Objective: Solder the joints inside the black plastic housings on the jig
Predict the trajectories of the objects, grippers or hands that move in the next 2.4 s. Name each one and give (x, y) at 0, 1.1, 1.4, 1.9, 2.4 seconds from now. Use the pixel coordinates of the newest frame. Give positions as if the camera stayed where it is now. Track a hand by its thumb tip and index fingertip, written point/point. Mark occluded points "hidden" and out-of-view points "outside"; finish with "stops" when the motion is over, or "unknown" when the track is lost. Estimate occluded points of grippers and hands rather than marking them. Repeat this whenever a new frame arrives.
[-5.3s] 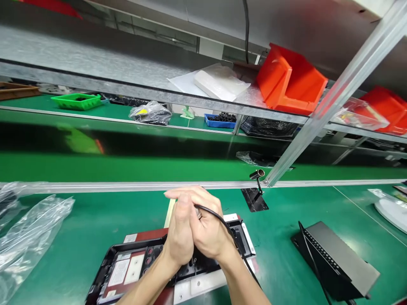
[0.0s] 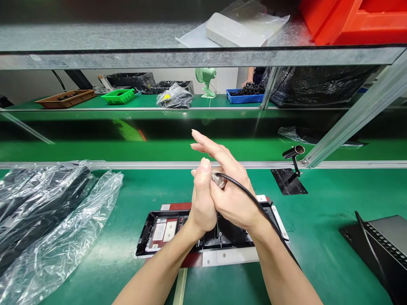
right hand: (202, 170)/(192, 134) (199, 174)/(188, 186) (202, 167)/(194, 187) (206, 166)/(194, 189) (207, 167)/(188, 186)

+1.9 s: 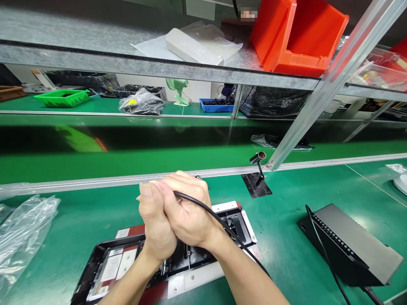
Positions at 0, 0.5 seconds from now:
right hand: (157, 182)/(147, 209) (157, 183)/(137, 206)

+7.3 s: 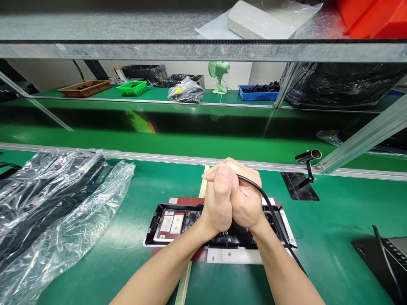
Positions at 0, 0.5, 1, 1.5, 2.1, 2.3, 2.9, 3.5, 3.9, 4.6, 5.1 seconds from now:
yellow-handled soldering iron: (238, 186) (238, 186) (239, 186) (236, 185) (224, 199) (225, 202) (230, 203) (227, 203) (226, 204) (222, 203) (222, 204)
left hand: (221, 166)/(233, 186) (227, 166)/(234, 186) (228, 166)/(237, 188) (219, 166)/(239, 194) (204, 203)/(198, 216) (208, 213)/(199, 222) (214, 226)/(200, 223) stops

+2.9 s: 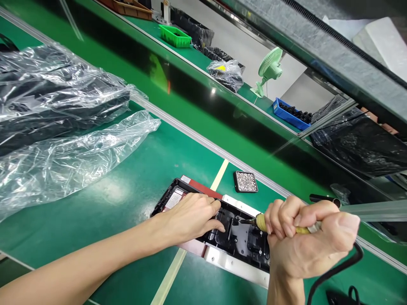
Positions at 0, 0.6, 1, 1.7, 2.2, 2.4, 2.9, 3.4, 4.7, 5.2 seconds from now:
right hand: (315, 210)/(306, 227) (319, 209)/(306, 227) (321, 210)/(306, 228) (327, 207)/(302, 225) (323, 206)/(303, 225) (324, 206)/(302, 225) (324, 206)/(303, 224) (338, 203)/(300, 222) (332, 202)/(302, 222) (330, 203)/(300, 222)

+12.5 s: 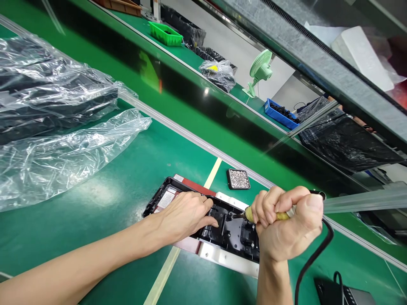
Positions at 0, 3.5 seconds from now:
yellow-handled soldering iron: (265, 215) (356, 211)
right hand: (314, 191)/(284, 212) (269, 238)/(268, 231)

